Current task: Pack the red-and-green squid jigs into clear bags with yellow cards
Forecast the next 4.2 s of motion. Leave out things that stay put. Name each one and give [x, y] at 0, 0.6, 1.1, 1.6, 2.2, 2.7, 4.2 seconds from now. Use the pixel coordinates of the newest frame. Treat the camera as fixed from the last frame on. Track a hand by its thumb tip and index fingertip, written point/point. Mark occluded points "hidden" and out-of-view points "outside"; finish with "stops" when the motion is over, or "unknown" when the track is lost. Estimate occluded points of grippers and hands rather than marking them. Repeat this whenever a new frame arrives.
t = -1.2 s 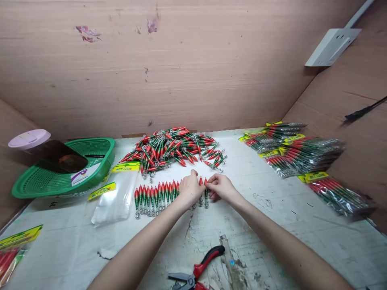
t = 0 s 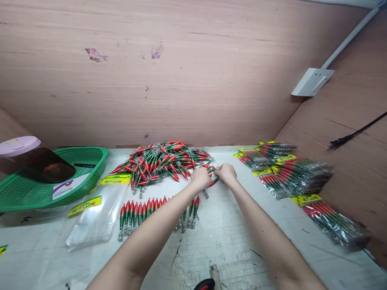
red-and-green squid jig: [206, 186] [197, 200] [197, 212] [201, 220] [202, 223] [202, 215] [202, 213]
red-and-green squid jig: [216, 171] [229, 173] [215, 210] [206, 225] [203, 228] [208, 212] [207, 214]
red-and-green squid jig: hidden [200, 190] [199, 189] [199, 189] [199, 189] [199, 189] [208, 194]
red-and-green squid jig: hidden [213, 185] [213, 185] [213, 185] [213, 185] [213, 185] [219, 203]
left hand: [213, 173]/[209, 171] [200, 194]/[198, 193] [200, 205]/[199, 202] [203, 212]/[206, 204] [207, 217]/[205, 211] [208, 208]/[204, 203] [212, 194]/[208, 192]
right hand: [215, 172]/[218, 170] [225, 171]/[228, 166] [212, 205]/[217, 204] [208, 219]/[211, 215] [206, 223]/[208, 219] [203, 211]/[210, 209] [218, 204]/[219, 201]

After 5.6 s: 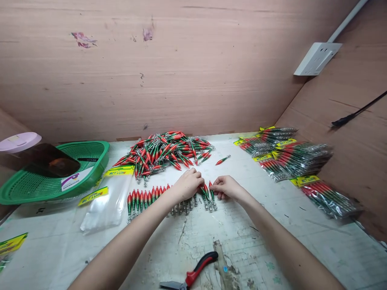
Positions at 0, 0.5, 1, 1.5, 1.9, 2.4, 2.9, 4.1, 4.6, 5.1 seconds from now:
red-and-black pliers: [192, 277] [192, 277] [192, 277] [192, 277] [192, 277] [192, 277] [192, 277] [186, 288] [199, 275] [193, 273]
red-and-green squid jig: [212, 193] [216, 196] [222, 195] [217, 195] stops
red-and-green squid jig: [222, 160] [222, 160] [222, 160] [221, 164] [238, 177] [240, 197] [251, 197] [186, 211] [165, 228] [162, 244]
red-and-green squid jig: hidden hidden [206, 158] [213, 164] [219, 170] [231, 195] [227, 186] [225, 191] stops
left hand: [197, 188]/[203, 189] [203, 183]/[208, 181] [203, 187]/[209, 186] [213, 160]/[210, 155] [222, 171]/[219, 171] [235, 200]/[230, 200] [229, 191]/[227, 173] [192, 208]/[187, 205] [167, 213]/[171, 213] [170, 225]/[168, 229]
right hand: [209, 185]/[209, 186] [204, 189]/[206, 188] [215, 184]/[218, 187] [217, 165]/[217, 161] [235, 170]/[234, 173] [238, 191]/[235, 191] [249, 189]/[243, 189] [190, 276]/[190, 269] [219, 278]/[213, 278] [215, 282]/outside

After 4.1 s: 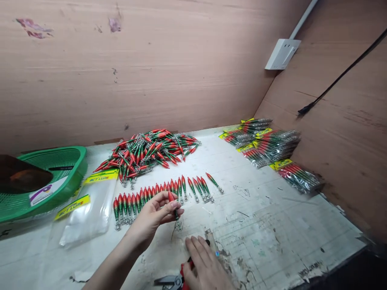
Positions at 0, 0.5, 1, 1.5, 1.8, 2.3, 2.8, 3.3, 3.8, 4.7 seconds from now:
red-and-black pliers: [180, 280] [193, 263] [187, 261] [183, 262] [177, 263] [176, 259] [179, 264] [173, 270] stops
red-and-green squid jig: [174, 206] [144, 229] [136, 247] [140, 245] [140, 245] [136, 245] [139, 229] [185, 226] [208, 180] hidden
left hand: [179, 202]/[176, 201] [154, 211]/[160, 211] [158, 222]/[157, 226] [164, 223]/[157, 227] [164, 222]/[157, 228] [158, 220]/[159, 224] [154, 212]/[160, 210] [188, 216]/[186, 210] [214, 205]/[215, 193] [165, 221]/[178, 212]
right hand: [185, 267]/[184, 261] [211, 263]/[206, 264] [206, 267]/[205, 275] [202, 267]/[202, 272] [202, 266]/[200, 276] [202, 260]/[202, 271] [202, 265]/[202, 268] [194, 221]/[201, 228] [210, 182]/[212, 181] [192, 207]/[184, 187]

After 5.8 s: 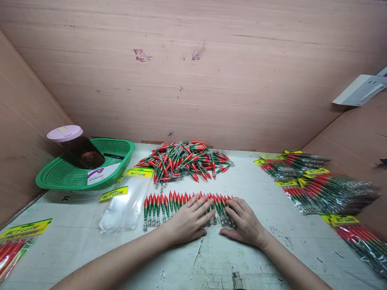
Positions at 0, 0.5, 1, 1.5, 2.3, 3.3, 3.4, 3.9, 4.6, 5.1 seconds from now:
red-and-green squid jig: hidden hidden hidden hidden [216, 172] [218, 196] [211, 206] [193, 242] [181, 255] [127, 267]
red-and-green squid jig: hidden hidden hidden hidden [229, 169] [246, 174] [247, 176] [241, 198] [192, 256] [138, 265]
red-and-green squid jig: hidden hidden hidden hidden hidden [230, 178] [232, 182] [240, 183] [242, 187] [242, 187]
left hand: [208, 234]/[215, 213] [211, 229]/[212, 203] [213, 227]/[213, 203] [206, 223]/[205, 214] [212, 186]/[214, 182] [216, 189]/[217, 187] [212, 199]/[210, 197] [197, 216]/[198, 212] [188, 231]/[195, 223] [141, 243]/[140, 240]
right hand: [220, 230]/[222, 212] [217, 222]/[220, 206] [214, 222]/[216, 208] [210, 224]/[209, 220] [224, 178]/[224, 177] [245, 170]/[244, 167] [247, 171]/[246, 167] [240, 185]/[242, 186] [202, 234]/[200, 231] [151, 249]/[152, 240]

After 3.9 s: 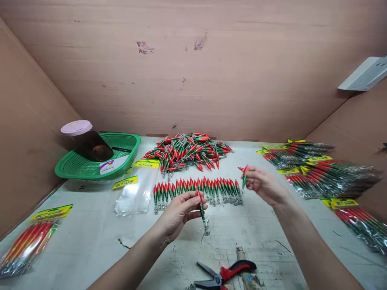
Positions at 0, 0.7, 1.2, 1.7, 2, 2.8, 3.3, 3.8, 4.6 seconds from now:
red-and-green squid jig: [203, 212] [193, 221] [146, 237] [150, 238] stops
red-and-green squid jig: [244, 180] [203, 219] [155, 236] [157, 233] stops
red-and-green squid jig: [243, 169] [245, 173] [245, 173] [245, 173] [246, 170] [242, 184] [242, 178] [257, 199] [205, 246]
red-and-green squid jig: hidden hidden hidden hidden hidden [222, 146] [221, 136] [210, 170] [194, 247]
left hand: [203, 197]/[204, 195] [197, 208]/[202, 203] [154, 222]/[153, 220] [164, 201]/[165, 201] [218, 167]/[218, 164] [226, 147]/[227, 142] [227, 131]/[226, 129] [214, 165]/[209, 160] [196, 234]/[198, 220]
right hand: [244, 170]/[245, 172] [209, 209]/[207, 209] [163, 227]/[163, 220] [212, 186]/[210, 188] [243, 170]/[245, 170] [239, 176]/[240, 173] [238, 177]/[239, 175] [254, 198]/[252, 195] [203, 244]/[205, 242]

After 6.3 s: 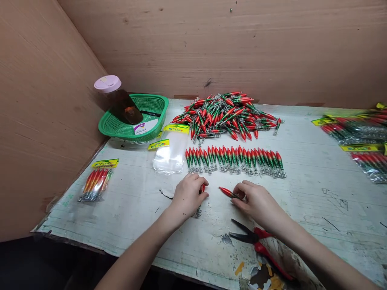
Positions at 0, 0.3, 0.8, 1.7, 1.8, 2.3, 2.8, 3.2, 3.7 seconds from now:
red-and-green squid jig: [230, 194] [226, 192] [219, 208] [206, 200] stops
red-and-green squid jig: hidden hidden hidden hidden hidden [230, 111] [233, 113] [238, 110] [234, 167]
red-and-green squid jig: hidden hidden hidden hidden hidden [235, 118] [240, 113] [259, 119] [258, 173]
left hand: [205, 192]/[207, 188] [201, 206]/[203, 193] [198, 217]/[200, 199] [215, 133]/[218, 132] [220, 132]/[222, 132] [232, 113]/[227, 110] [232, 116]/[226, 113] [240, 111]/[236, 113] [241, 160]/[239, 160]
right hand: [236, 198]/[236, 199] [224, 197]/[228, 198] [217, 200]/[215, 200] [252, 132]/[255, 135] [249, 126]/[252, 130] [233, 112]/[235, 113] [238, 111]/[238, 113] [252, 113]/[250, 119] [263, 162]/[256, 165]

